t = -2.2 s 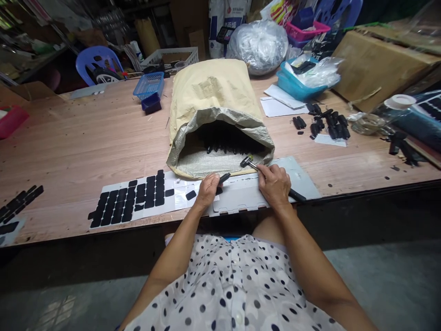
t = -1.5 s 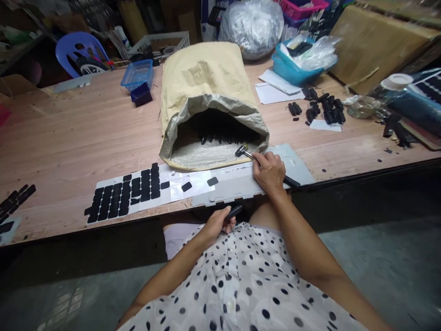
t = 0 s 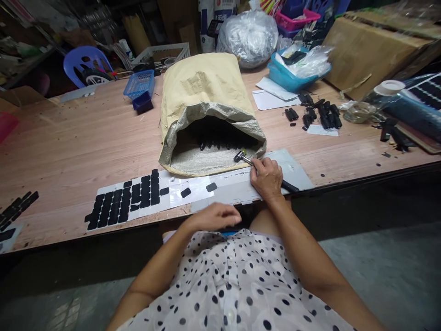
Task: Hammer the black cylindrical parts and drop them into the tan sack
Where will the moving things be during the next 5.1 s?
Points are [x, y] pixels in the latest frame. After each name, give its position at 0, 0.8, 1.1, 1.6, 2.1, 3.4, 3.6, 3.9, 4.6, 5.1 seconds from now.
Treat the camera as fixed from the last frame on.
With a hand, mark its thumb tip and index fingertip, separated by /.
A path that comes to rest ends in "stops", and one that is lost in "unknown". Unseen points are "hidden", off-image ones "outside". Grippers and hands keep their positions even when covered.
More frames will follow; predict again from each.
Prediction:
small metal hammer with black handle: [247, 160] [246, 161] [247, 160] [250, 161] [256, 160] [232, 185] [237, 180] [241, 177] [251, 162] [250, 161]
black cylindrical part: hidden [222, 168] [230, 180] [229, 182] [230, 182] [227, 182] [227, 182] [229, 181] [220, 171] [235, 220]
left hand: [240, 220]/[239, 224] [220, 173]/[218, 172] [225, 185]/[226, 179] [224, 186]/[227, 180] [227, 186]/[226, 183] [225, 185]/[224, 185] [225, 186]/[225, 185] [226, 185]/[226, 184] [213, 170]/[218, 182] [233, 224]/[230, 227]
right hand: [253, 168]/[250, 164] [253, 167]/[250, 162] [253, 166]/[250, 161] [255, 168]/[251, 163] [258, 168]/[254, 159] [241, 192]/[232, 183] [245, 190]/[237, 180] [249, 188]/[242, 178] [258, 167]/[255, 161] [256, 168]/[253, 161]

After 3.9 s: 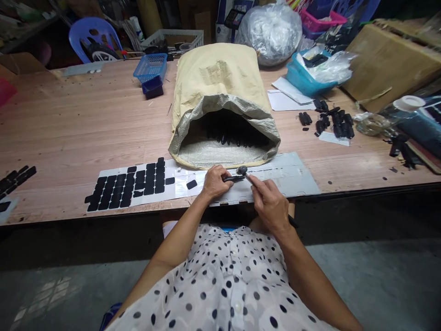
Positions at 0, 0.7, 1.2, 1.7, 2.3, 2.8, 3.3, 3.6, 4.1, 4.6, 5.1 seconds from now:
small metal hammer with black handle: [247, 176] [257, 161] [256, 161] [256, 161] [255, 161] [258, 161] [257, 160] [257, 158] [259, 174] [242, 179] [244, 176]
black cylindrical part: [233, 178] [226, 167] [234, 217] hidden hidden hidden hidden hidden hidden hidden hidden
black cylindrical part: hidden hidden hidden hidden [216, 146] [230, 177] stops
left hand: [230, 182]/[229, 181] [219, 165]/[223, 177] [232, 220]/[229, 223] [240, 176]/[242, 174] [215, 151]/[215, 148] [228, 182]/[229, 175] stops
right hand: [254, 186]/[248, 176] [264, 167]/[261, 161] [262, 168]/[259, 161] [262, 168]/[258, 161] [261, 168]/[258, 161] [263, 168]/[260, 160] [262, 167]/[260, 160] [264, 167]/[260, 159] [267, 166]/[263, 163] [246, 186]/[237, 176] [248, 184]/[239, 172]

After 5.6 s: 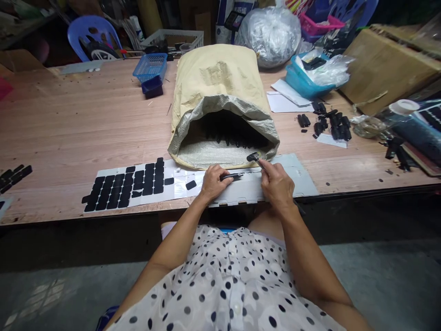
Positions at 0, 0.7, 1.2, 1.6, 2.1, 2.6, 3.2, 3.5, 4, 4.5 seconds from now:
small metal hammer with black handle: [258, 162] [258, 161] [257, 161] [257, 161] [257, 162] [256, 162] [258, 161] [258, 161] [257, 161] [244, 175]
black cylindrical part: [231, 176] [229, 172] [249, 219] hidden hidden hidden hidden hidden hidden hidden
black cylindrical part: hidden hidden hidden hidden hidden [227, 162] [230, 177] stops
left hand: [230, 178]/[230, 178] [221, 165]/[221, 182] [245, 220]/[242, 219] unknown
right hand: [263, 170]/[257, 160] [262, 170]/[258, 161] [262, 169]/[257, 160] [261, 170]/[257, 160] [261, 170]/[256, 161] [261, 170]/[257, 161] [261, 170]/[257, 160] [262, 169]/[258, 160] [261, 169]/[258, 160] [250, 180]/[242, 169]

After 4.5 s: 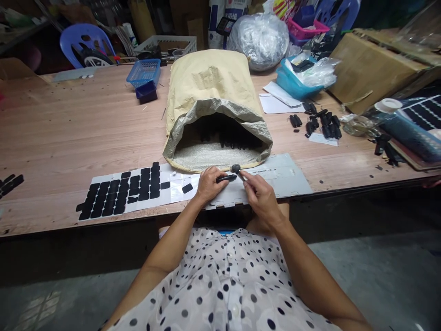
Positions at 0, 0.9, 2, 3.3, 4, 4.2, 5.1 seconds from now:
small metal hammer with black handle: [240, 176] [255, 167] [255, 164] [252, 165] [254, 164] [254, 164] [237, 182]
black cylindrical part: [227, 177] [227, 178] [248, 230] hidden hidden hidden hidden
black cylindrical part: hidden hidden hidden [215, 144] [227, 178] stops
left hand: [226, 180]/[228, 176] [226, 180]/[227, 177] [244, 230]/[245, 229] [217, 149]/[215, 147] [228, 182]/[228, 178] [227, 181]/[229, 177] [229, 181]/[231, 181]
right hand: [247, 181]/[238, 170] [260, 174]/[252, 164] [260, 172]/[255, 164] [257, 172]/[253, 164] [258, 170]/[254, 163] [260, 169]/[255, 163] [243, 188]/[233, 180]

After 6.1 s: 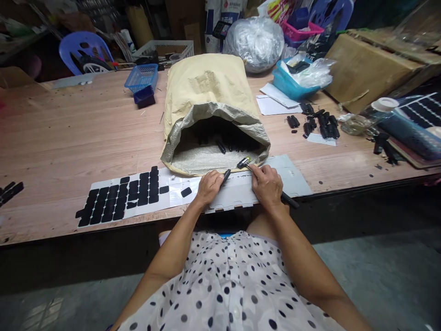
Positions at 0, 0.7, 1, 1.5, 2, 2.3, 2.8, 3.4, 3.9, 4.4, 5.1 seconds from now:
black cylindrical part: [225, 177] [213, 181] [235, 224] hidden hidden hidden hidden hidden hidden hidden hidden
black cylindrical part: [221, 146] [221, 146] [221, 146] [221, 146] [220, 150] [221, 162] [220, 176] [223, 181] stops
left hand: [220, 175]/[222, 185] [212, 175]/[217, 190] [237, 227]/[227, 231] [233, 192]/[237, 194] [216, 153]/[219, 151] [221, 166]/[221, 163] [220, 173]/[221, 181] [220, 183]/[223, 179] [223, 184]/[224, 178] [223, 182]/[224, 180] [226, 184]/[227, 180]

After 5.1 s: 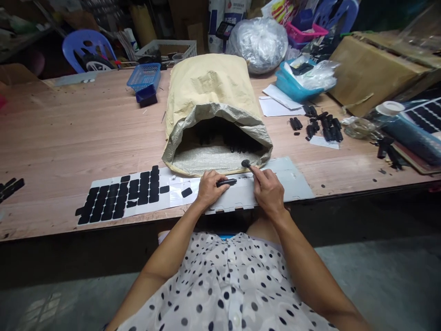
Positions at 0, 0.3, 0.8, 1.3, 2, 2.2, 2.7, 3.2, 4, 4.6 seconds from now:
small metal hammer with black handle: [250, 168] [236, 184] [239, 181] [255, 166] stops
black cylindrical part: [227, 182] [224, 183] [225, 182] [225, 183] [239, 233] hidden hidden hidden hidden hidden
left hand: [226, 184]/[228, 181] [226, 184]/[228, 182] [225, 186]/[227, 184] [225, 185]/[226, 184] [237, 234]/[238, 234] [220, 223]/[221, 220] [240, 201]/[241, 203] [207, 143]/[205, 145] [225, 183]/[225, 181] [225, 186]/[226, 183]
right hand: [254, 175]/[248, 167] [243, 192]/[233, 181] [245, 190]/[235, 181] [260, 172]/[254, 166] stops

